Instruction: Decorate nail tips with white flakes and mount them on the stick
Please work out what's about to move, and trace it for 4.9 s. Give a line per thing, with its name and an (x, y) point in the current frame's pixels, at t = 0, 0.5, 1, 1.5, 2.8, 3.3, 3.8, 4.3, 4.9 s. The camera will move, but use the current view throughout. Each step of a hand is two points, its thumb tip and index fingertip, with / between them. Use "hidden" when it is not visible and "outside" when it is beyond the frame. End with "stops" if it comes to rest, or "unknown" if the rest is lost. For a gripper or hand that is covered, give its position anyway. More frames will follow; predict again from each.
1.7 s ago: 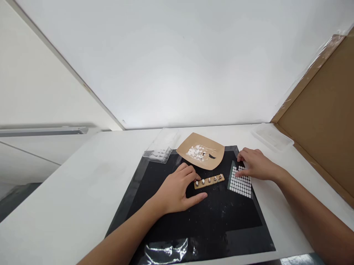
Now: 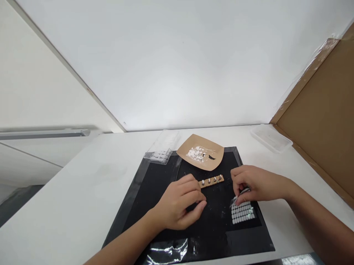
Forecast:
clear sheet of white adhesive tabs: (242, 208) (225, 219) (222, 217) (223, 214) (221, 211) (221, 212) (222, 219) (229, 230) (229, 230)
left hand: (203, 204)/(207, 202) (216, 225)/(221, 211) (215, 220)/(219, 211) (214, 207)/(215, 206) (214, 207)/(216, 206) (213, 207)/(216, 206) (213, 211)/(215, 205) (208, 195)/(209, 196) (207, 185)/(207, 178)
right hand: (235, 205)/(240, 199) (224, 222)/(227, 210) (220, 219)/(225, 210) (218, 218)/(221, 205) (218, 205)/(220, 203) (218, 202)/(221, 200) (218, 200)/(221, 199) (217, 193)/(220, 193) (212, 178)/(213, 179)

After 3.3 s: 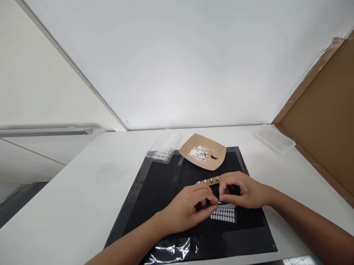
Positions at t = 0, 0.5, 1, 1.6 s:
clear sheet of white adhesive tabs: (223, 211) (225, 218) (232, 229) (232, 229)
left hand: (216, 207)/(218, 205) (216, 211)/(217, 204) (210, 195)/(212, 195) (209, 184)/(210, 178)
right hand: (220, 201)/(223, 200) (220, 200)/(224, 199) (219, 192)/(222, 192) (214, 178)/(215, 178)

